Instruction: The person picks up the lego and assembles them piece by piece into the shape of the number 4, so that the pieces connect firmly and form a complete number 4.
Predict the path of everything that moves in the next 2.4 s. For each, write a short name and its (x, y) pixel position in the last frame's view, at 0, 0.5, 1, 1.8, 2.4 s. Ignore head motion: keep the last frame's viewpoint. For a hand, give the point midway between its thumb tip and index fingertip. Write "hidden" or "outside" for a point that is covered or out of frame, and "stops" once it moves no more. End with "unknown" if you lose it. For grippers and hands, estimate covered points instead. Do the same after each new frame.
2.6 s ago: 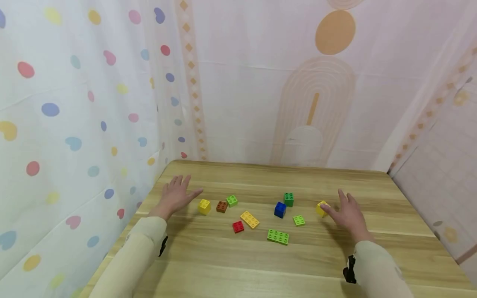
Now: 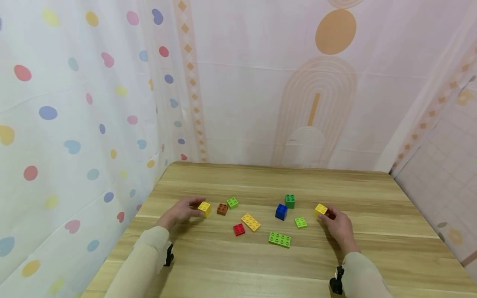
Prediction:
yellow cube brick: (204, 209) (205, 208) (211, 204) (230, 199) (250, 195)
yellow cube brick: (320, 211) (316, 212) (309, 213) (293, 213) (279, 214)
blue cube brick: (281, 212) (281, 212) (281, 212) (281, 212) (270, 212)
left hand: (195, 205) (195, 206) (201, 202) (220, 196) (240, 193)
right hand: (310, 210) (306, 211) (298, 212) (282, 212) (270, 212)

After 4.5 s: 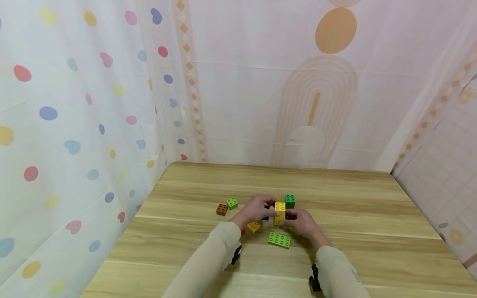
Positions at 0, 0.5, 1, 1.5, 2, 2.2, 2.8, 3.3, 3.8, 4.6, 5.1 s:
long yellow brick: (253, 226) (253, 226) (253, 226) (253, 226) (253, 226) (253, 226) (253, 226) (253, 226) (252, 223) (252, 221) (251, 213)
left hand: (269, 209) (270, 209) (270, 208) (270, 208) (269, 208) (264, 202) (242, 206) (239, 215) (240, 219) (240, 220) (238, 214)

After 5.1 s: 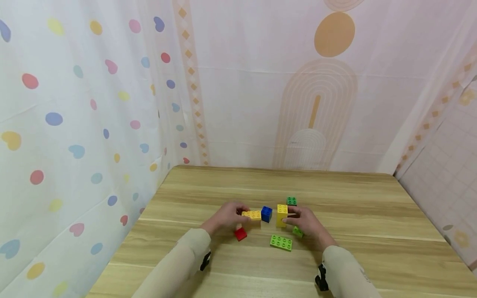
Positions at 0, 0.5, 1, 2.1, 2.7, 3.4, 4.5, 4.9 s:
long yellow brick: (252, 215) (255, 207) (262, 203) (275, 203) (277, 205) stops
left hand: (239, 216) (242, 209) (250, 205) (263, 204) stops

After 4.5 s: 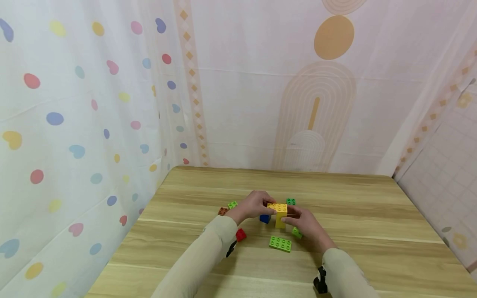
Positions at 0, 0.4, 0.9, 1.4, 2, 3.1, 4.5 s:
left hand: (265, 208) (265, 208) (264, 207) (253, 206) (249, 211) (265, 236) (266, 240)

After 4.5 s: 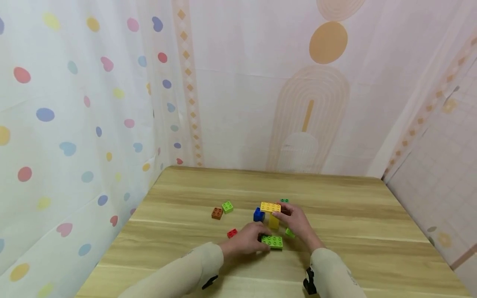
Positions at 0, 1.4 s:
long lime green brick: (272, 242) (253, 202)
left hand: (261, 240) (241, 203)

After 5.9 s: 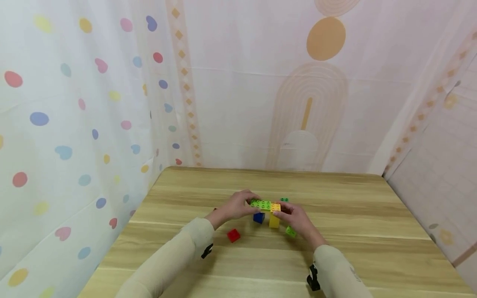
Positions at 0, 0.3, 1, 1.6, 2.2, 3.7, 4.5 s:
small red brick: (233, 235) (233, 235) (233, 235) (233, 235) (234, 236) (234, 220) (244, 211)
left hand: (250, 204) (239, 203) (222, 216) (218, 226) (221, 231) (223, 221) (232, 210)

